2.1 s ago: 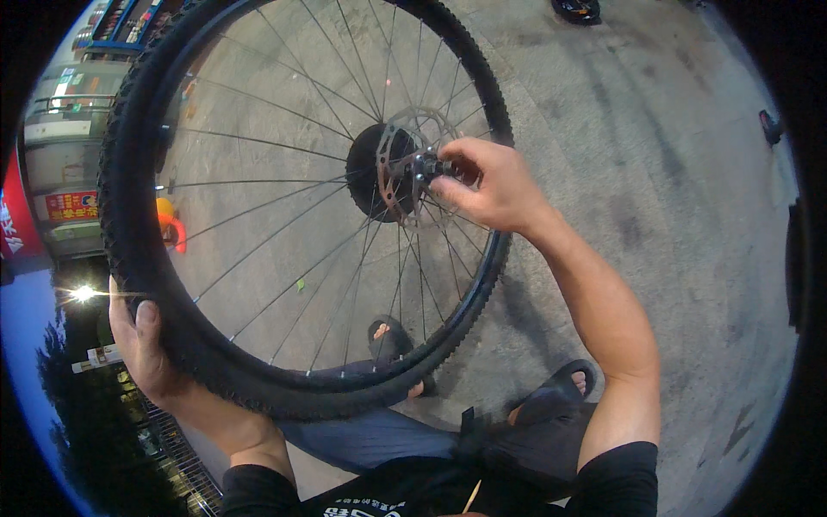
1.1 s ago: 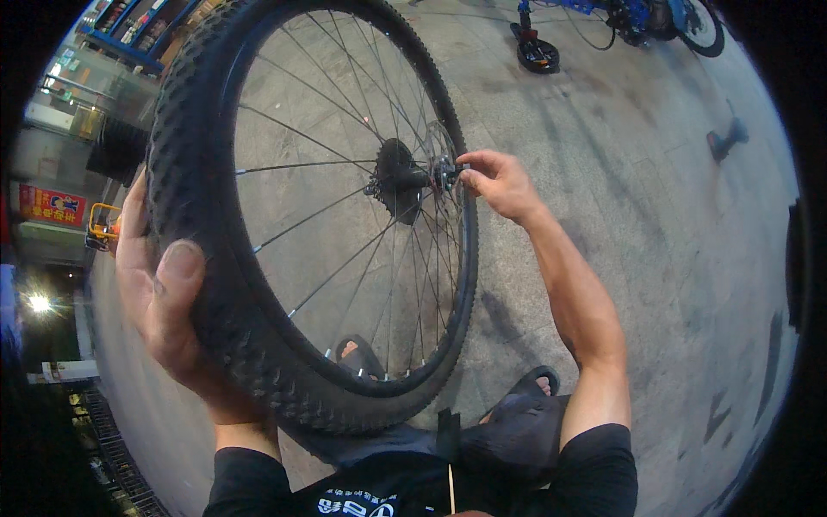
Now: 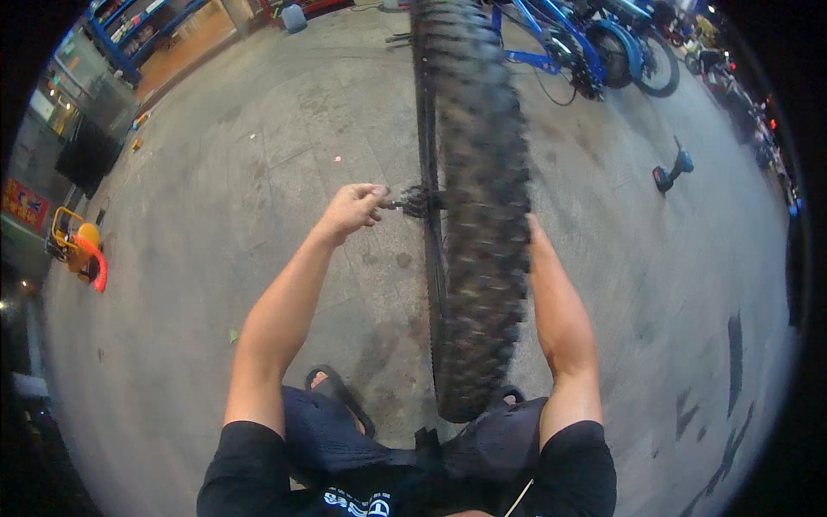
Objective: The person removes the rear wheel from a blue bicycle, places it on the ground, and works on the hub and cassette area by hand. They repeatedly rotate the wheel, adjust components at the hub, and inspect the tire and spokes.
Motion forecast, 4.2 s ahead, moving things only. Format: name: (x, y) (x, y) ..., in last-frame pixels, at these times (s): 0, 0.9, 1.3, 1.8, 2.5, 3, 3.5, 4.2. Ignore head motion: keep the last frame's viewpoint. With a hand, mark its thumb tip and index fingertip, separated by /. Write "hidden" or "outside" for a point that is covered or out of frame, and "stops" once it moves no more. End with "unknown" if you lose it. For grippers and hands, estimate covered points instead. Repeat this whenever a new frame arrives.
bicycle rear wheel with cassette: (463, 200) (439, 205) (440, 214) (398, 230) (393, 237) (385, 230) (372, 227) (385, 231)
small metal axle nut: hidden hidden hidden hidden (358, 221) (340, 226) (336, 208) hidden
left hand: (384, 189)/(387, 192) (414, 216)/(410, 211) (396, 211)/(391, 204) (362, 227)/(354, 218) (361, 222)/(359, 207) (348, 229)/(350, 216) (336, 207)/(336, 207) (329, 193)/(333, 188)
right hand: (484, 194)/(481, 192) (544, 269)/(625, 157) (606, 257)/(619, 203) (560, 285)/(558, 254) (556, 290)/(546, 271) (472, 203)/(462, 177) (366, 215)/(368, 205) (571, 162)/(577, 158)

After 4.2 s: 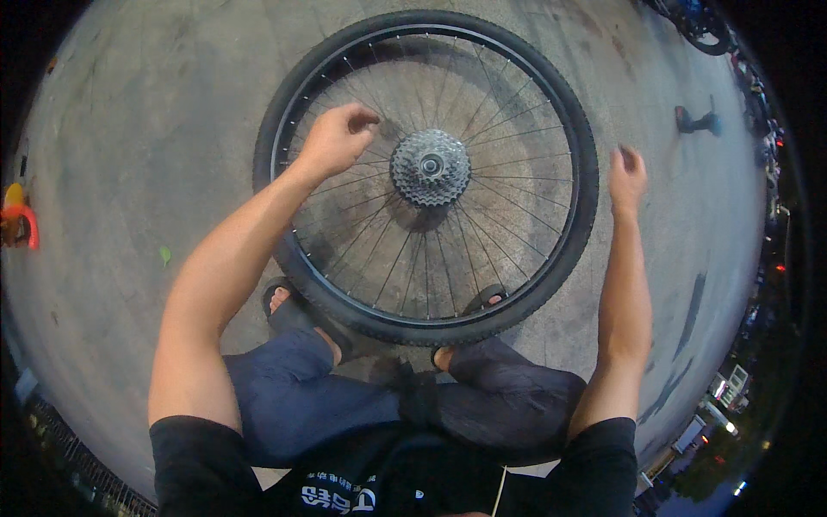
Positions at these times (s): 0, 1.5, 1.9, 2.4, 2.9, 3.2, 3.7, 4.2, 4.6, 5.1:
bicycle rear wheel with cassette: (429, 171) (429, 171) (431, 176) (453, 180) (449, 176) (424, 177) (440, 177) stops
small metal axle nut: hidden (395, 167) (388, 161) (433, 147) hidden hidden hidden hidden hidden hidden
left hand: (373, 131)/(374, 120) (402, 168)/(406, 149) (400, 162)/(398, 147) (434, 150)/(434, 138) (407, 177)/(420, 159) (412, 173)/(418, 161) (408, 176)/(411, 162) (395, 186)/(411, 160) (397, 184)/(414, 161) (392, 174)/(405, 157)
right hand: (614, 149)/(619, 144) (465, 156)/(461, 143) (438, 159)/(428, 142) (472, 161)/(468, 147) (593, 240)/(595, 240) (548, 252)/(553, 250) (597, 235)/(563, 225) (593, 227)/(562, 217) stops

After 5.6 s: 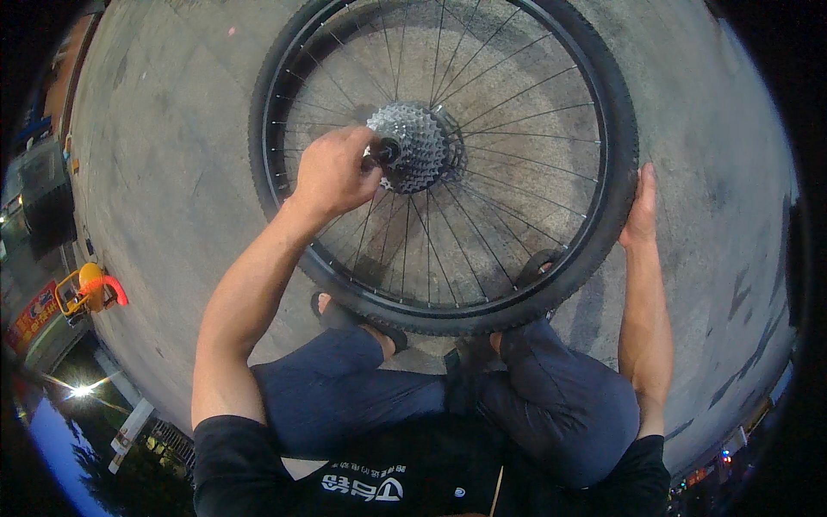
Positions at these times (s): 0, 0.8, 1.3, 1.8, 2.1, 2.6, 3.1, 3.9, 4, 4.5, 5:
left hand: (373, 168)/(381, 141) (376, 166)/(384, 145) (367, 166)/(381, 137) (378, 170)/(384, 150) (378, 170)/(389, 146) (378, 173)/(389, 145) (379, 170)/(384, 140) (384, 157)/(384, 144) (381, 161)/(381, 146) (368, 155)/(362, 146) (266, 127)/(261, 129)
right hand: (649, 163)/(610, 160) (649, 162)/(610, 158) (652, 163)/(617, 157) (655, 164)/(619, 159) (655, 166)/(619, 158) (656, 167)/(621, 161) (657, 167)/(624, 159) (641, 162)/(611, 158) (635, 162)/(641, 156) (387, 176)/(389, 144) (392, 166)/(385, 149)

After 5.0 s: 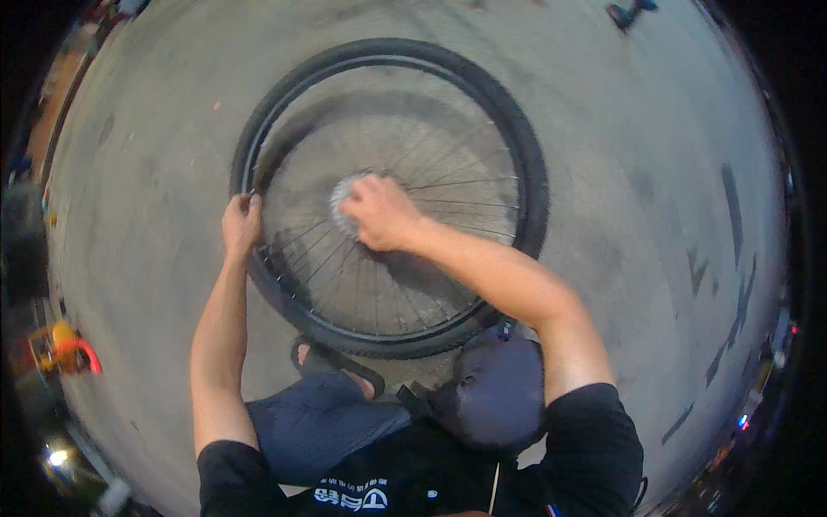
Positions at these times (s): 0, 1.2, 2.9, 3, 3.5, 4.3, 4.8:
left hand: (256, 195)/(250, 197) (256, 238)/(241, 231) (256, 239)/(247, 234) (254, 239)/(246, 234) (255, 237)/(243, 236) stops
right hand: (360, 222)/(354, 210) (373, 214)/(363, 200) (377, 217)/(373, 205) (383, 214)/(381, 205) (367, 224)/(370, 209) (363, 224)/(367, 208) (375, 225)/(372, 208)

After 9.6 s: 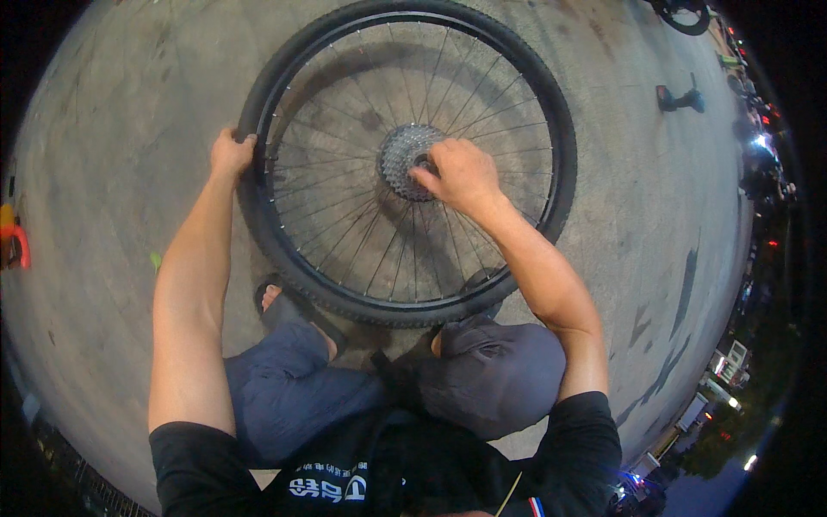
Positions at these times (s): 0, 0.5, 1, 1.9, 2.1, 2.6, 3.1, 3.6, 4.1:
right hand: (427, 175)/(429, 158) (417, 175)/(426, 162) (413, 181)/(411, 164) (395, 170)/(408, 155) (400, 175)/(412, 162) (400, 176)/(410, 165) (403, 182)/(410, 169) (418, 182)/(420, 167) (415, 189)/(411, 171)

